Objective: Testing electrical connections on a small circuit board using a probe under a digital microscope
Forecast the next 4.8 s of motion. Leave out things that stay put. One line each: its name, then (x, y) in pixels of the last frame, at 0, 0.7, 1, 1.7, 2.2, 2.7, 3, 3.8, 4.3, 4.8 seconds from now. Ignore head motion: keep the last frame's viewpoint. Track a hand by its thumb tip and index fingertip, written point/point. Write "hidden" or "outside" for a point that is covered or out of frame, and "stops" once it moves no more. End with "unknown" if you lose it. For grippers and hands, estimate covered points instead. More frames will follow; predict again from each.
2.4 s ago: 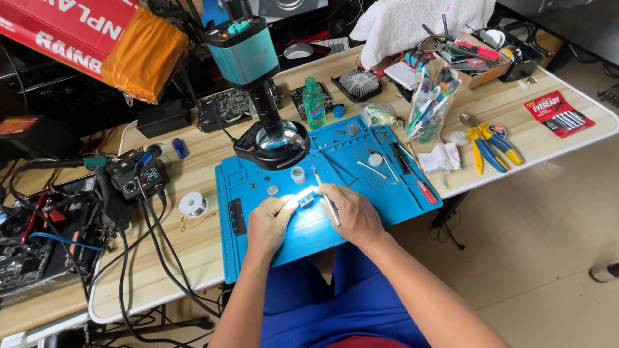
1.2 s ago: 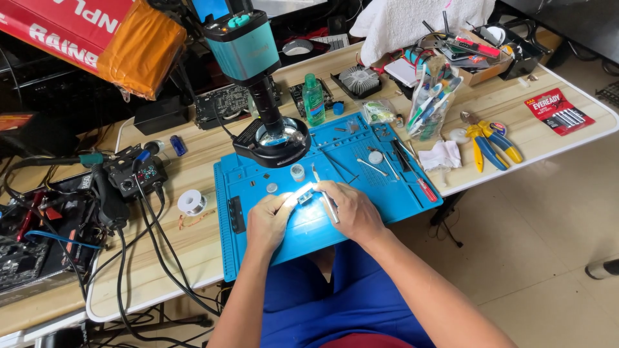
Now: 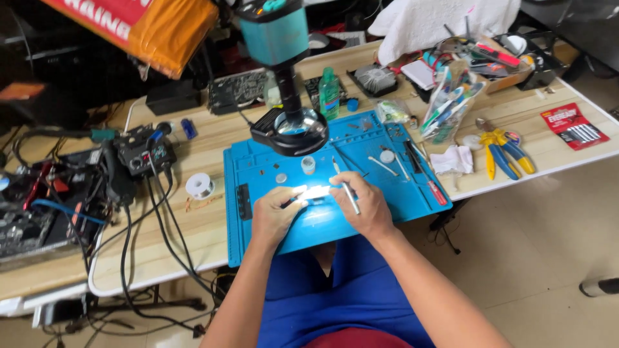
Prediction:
small white circuit board: (314, 193) (308, 193) (307, 193) (301, 199) (296, 201) (296, 198) (299, 195) (309, 194) stops
silver precision craft knife: (345, 188) (334, 193) (332, 193) (334, 198) (340, 192) (343, 198) (343, 199) (338, 211) (332, 216) (332, 213)
left hand: (305, 201)/(304, 189) (296, 199)/(299, 190) (297, 199)/(296, 191) (325, 208)/(290, 192) (304, 215)/(290, 180) (294, 215)/(289, 182) (295, 210)/(290, 182) (307, 209)/(298, 182) stops
right hand: (329, 190)/(332, 180) (325, 195)/(325, 191) (323, 195)/(324, 193) (326, 197)/(325, 195) (334, 191)/(330, 185) (335, 198)/(327, 195) (334, 198)/(327, 195) (330, 207)/(324, 198) (324, 214)/(319, 205) (326, 210)/(320, 203)

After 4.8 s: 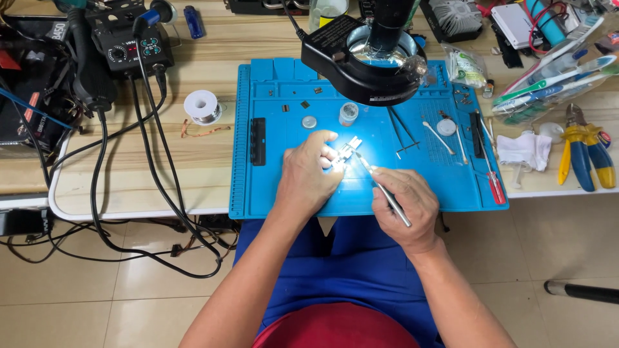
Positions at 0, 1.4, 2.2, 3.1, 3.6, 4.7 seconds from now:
silver precision craft knife: (383, 190) (395, 189) (402, 185) (405, 189) (401, 192) (420, 158)
right hand: (376, 184)/(369, 173) (387, 182)/(384, 176) (394, 175)/(389, 175) (395, 182)/(391, 175) (393, 185)/(386, 178) (411, 153)/(405, 147)

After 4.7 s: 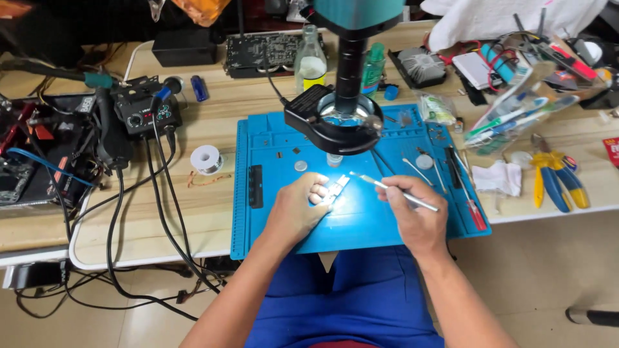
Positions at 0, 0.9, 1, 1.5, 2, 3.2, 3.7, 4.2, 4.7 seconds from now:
silver precision craft knife: (397, 192) (402, 207) (406, 202) (400, 201) (394, 201) (394, 199) (391, 202) (396, 193) (399, 191)
left hand: (330, 208)/(326, 185) (326, 210)/(330, 186) (326, 211)/(332, 185) (321, 204)/(316, 179) (339, 216)/(340, 194) (306, 187)/(314, 182) (346, 187)/(345, 188) (313, 183)/(307, 186) (305, 185)/(292, 199)
right hand: (388, 188)/(383, 183) (382, 199)/(380, 191) (388, 196)/(384, 187) (394, 197)/(385, 191) (392, 198)/(386, 191) (397, 196)/(387, 190) (390, 206)/(386, 196) (396, 194)/(394, 185) (399, 191)/(395, 183)

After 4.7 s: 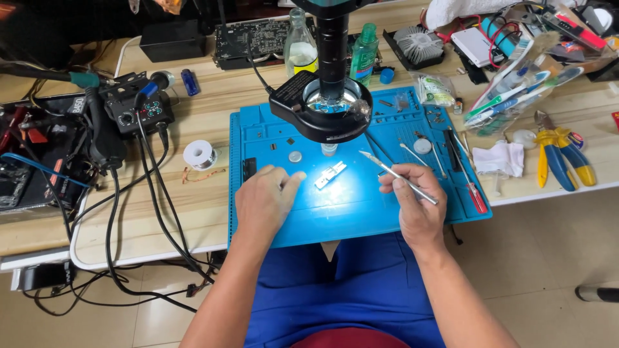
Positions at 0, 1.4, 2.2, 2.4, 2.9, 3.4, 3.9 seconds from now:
silver precision craft knife: (399, 178) (361, 187) stops
black tweezers: (379, 148) (379, 148) (410, 171) (388, 186) (380, 191) (375, 194) (377, 196)
left hand: (300, 176)/(288, 192) (319, 179)/(321, 187) (319, 183)/(321, 187) (321, 183)/(321, 189) (319, 182)/(321, 188) (318, 178)/(323, 192) (320, 191)/(318, 172)
right hand: (396, 179)/(392, 171) (380, 168)/(388, 146) (387, 170)/(392, 169) (376, 168)/(364, 155) (358, 180)/(358, 172) (351, 186)/(354, 179) (353, 186)/(354, 182)

